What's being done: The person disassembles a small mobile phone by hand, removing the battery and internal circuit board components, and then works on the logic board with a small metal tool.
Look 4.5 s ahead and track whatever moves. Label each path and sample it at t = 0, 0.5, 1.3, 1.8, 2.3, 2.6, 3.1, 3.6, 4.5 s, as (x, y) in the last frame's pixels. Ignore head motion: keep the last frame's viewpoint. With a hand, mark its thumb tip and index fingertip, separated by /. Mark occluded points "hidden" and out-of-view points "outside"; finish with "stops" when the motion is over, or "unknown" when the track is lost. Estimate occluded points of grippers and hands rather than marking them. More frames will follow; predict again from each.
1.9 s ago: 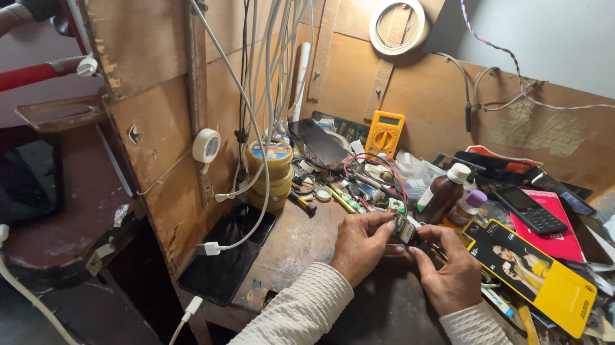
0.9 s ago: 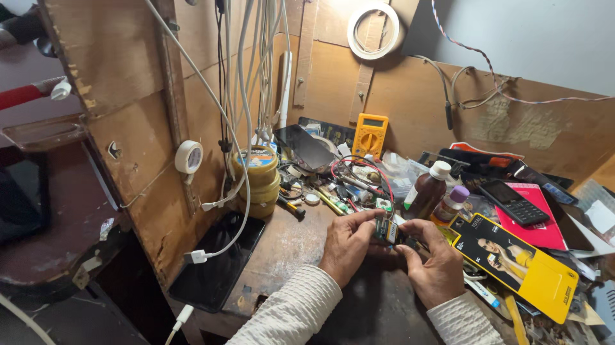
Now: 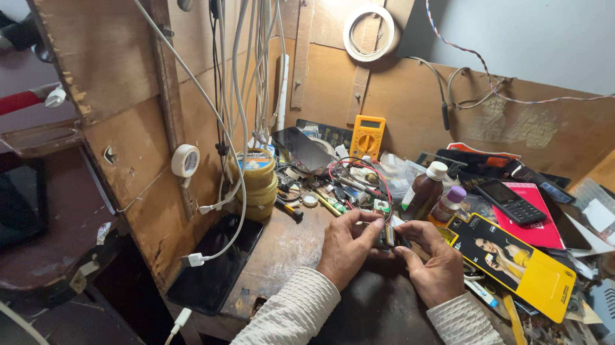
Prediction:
teal phone circuit board with screen and keypad: (388, 236) (383, 233) (392, 229) (394, 228) (393, 228) (395, 229) (398, 227) (403, 227) (420, 224)
small phone battery: (385, 236) (379, 232) (386, 229) (386, 230) (387, 229) (389, 231) (395, 229) (400, 228) hidden
left hand: (380, 222)/(383, 220) (381, 237)/(374, 222) (391, 237)/(389, 217) (392, 237)/(390, 217) (396, 242)/(393, 216) (397, 251)/(395, 212) (395, 250)/(399, 212) (403, 250)/(401, 204) (387, 217)/(390, 201)
right hand: (398, 249)/(404, 227) (396, 248)/(404, 226) (398, 240)/(403, 228) (397, 238)/(406, 231) (397, 238)/(405, 228) (399, 238)/(406, 227) (393, 240)/(405, 226) (403, 236)/(404, 226) (448, 230)/(429, 218)

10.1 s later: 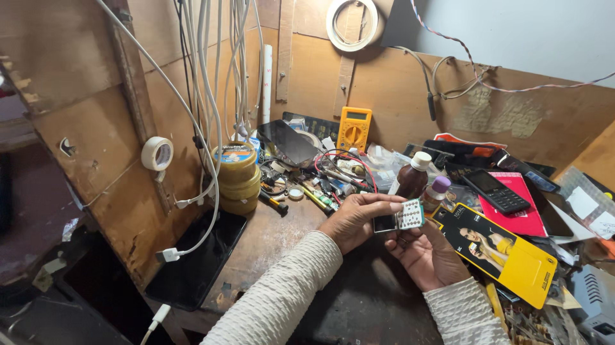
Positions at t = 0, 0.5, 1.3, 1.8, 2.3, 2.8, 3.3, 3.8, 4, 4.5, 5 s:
teal phone circuit board with screen and keypad: (399, 218) (398, 218) (399, 219) (399, 219) (398, 219) (397, 218) (397, 218) (411, 213) (420, 219) (405, 230) (353, 241)
small phone battery: hidden hidden hidden hidden hidden hidden hidden hidden hidden (413, 249) (470, 228)
left hand: (395, 205)/(404, 202) (393, 207)/(402, 201) (394, 207)/(404, 202) (392, 207)/(402, 202) (392, 205)/(402, 201) (391, 204)/(402, 201) (391, 205)/(401, 201) (377, 176)/(382, 165) (410, 241)/(399, 188) (396, 251)/(396, 202) (357, 234)/(361, 235)
right hand: (428, 220)/(408, 210) (427, 220)/(408, 211) (428, 219)/(409, 211) (427, 221)/(406, 212) (427, 220)/(408, 211) (426, 220)/(408, 211) (427, 220)/(408, 213) (446, 218)/(418, 205) (457, 225)/(427, 203) (439, 227)/(408, 222) (470, 222)/(472, 218)

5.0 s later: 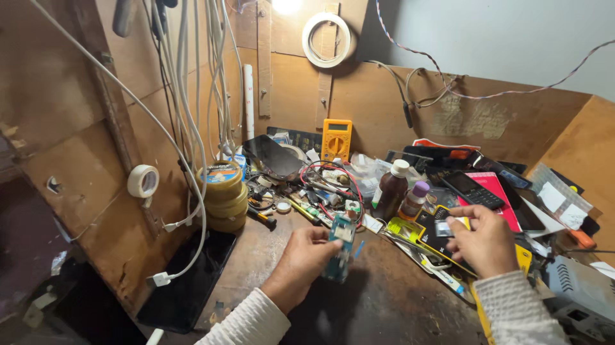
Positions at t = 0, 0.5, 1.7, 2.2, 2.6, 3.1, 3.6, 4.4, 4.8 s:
teal phone circuit board with screen and keypad: (339, 248) (336, 260) (340, 251) (330, 256) (332, 255) (337, 257) (337, 257) (339, 256) (334, 260)
green and white toothbrush: (307, 207) (307, 207) (307, 207) (307, 207) (307, 207) (314, 200) (338, 174) (407, 264) (383, 259)
left hand: (343, 241)/(347, 241) (333, 253)/(331, 249) (332, 249)/(325, 225) (314, 254)/(300, 244) (317, 247)/(315, 231) (339, 231)/(341, 224) (334, 196)/(340, 179) (335, 267)/(336, 235) (339, 275)/(332, 247)
right hand: (451, 221)/(452, 217) (449, 224)/(463, 210) (352, 266)/(345, 248) (387, 261)/(391, 258) (369, 270)/(374, 263) (368, 275)/(373, 261) (367, 275)/(373, 259) (400, 247)/(387, 248) (392, 266)/(389, 267)

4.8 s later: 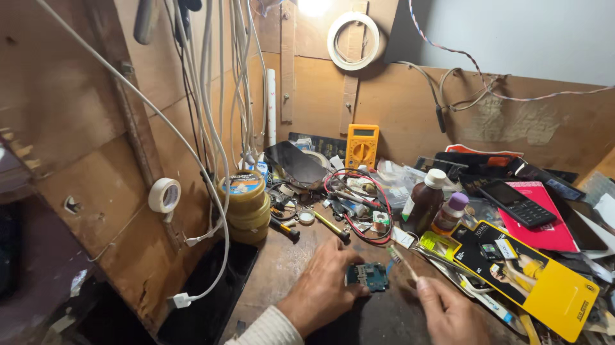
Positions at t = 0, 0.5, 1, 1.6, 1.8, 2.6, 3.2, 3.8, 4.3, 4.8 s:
teal phone circuit board with screen and keypad: (361, 277) (365, 273) (366, 271) (371, 277) (377, 273) (359, 229) (354, 231) (360, 227) (359, 236) (361, 236)
green and white toothbrush: (414, 276) (389, 290) (399, 276) (417, 264) (418, 265) (401, 267) (375, 274) (382, 267) (386, 275) (384, 265)
left hand: (366, 295)/(359, 263) (365, 284)/(358, 263) (366, 287)/(356, 266) (372, 288)/(382, 246) (387, 274)/(381, 220) (359, 231)/(370, 225) (354, 233)/(362, 222) (360, 230)/(368, 222) (366, 237)/(366, 230) (367, 239)/(368, 230)
right hand: (424, 284)/(420, 284) (384, 286)/(384, 265) (397, 274)/(398, 263) (399, 271)/(402, 264) (398, 271)/(397, 276) (400, 273)/(397, 258) (381, 281)/(378, 254) (385, 272)/(382, 246) (384, 286)/(383, 260) (383, 267)/(383, 246)

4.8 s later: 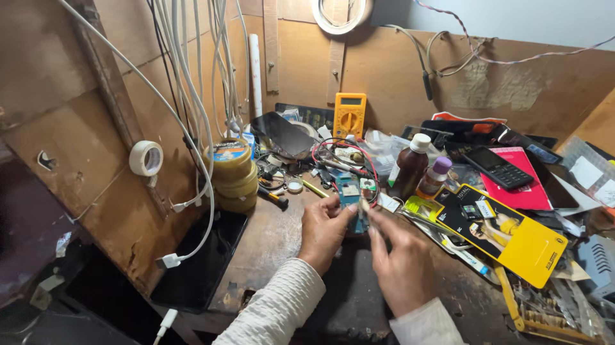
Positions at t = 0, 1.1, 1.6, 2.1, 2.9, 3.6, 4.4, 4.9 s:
teal phone circuit board with screen and keypad: (351, 203) (351, 198) (349, 197) (344, 200) (339, 196) (334, 190) (337, 192) (343, 202)
green and white toothbrush: (373, 227) (415, 251) (405, 255) (371, 248) (371, 245) (395, 251) (355, 227) (387, 246)
left hand: (356, 206)/(357, 198) (352, 203)/(356, 197) (350, 203)/(355, 199) (346, 201)/(352, 198) (337, 197)/(345, 198) (334, 195)/(339, 195) (335, 195)/(340, 192) (336, 200)/(345, 205)
right hand: (372, 230)/(371, 210) (411, 256)/(411, 235) (404, 262)/(406, 239) (368, 254)/(371, 226) (365, 252)/(370, 226) (392, 258)/(396, 234) (355, 242)/(355, 210) (386, 258)/(390, 228)

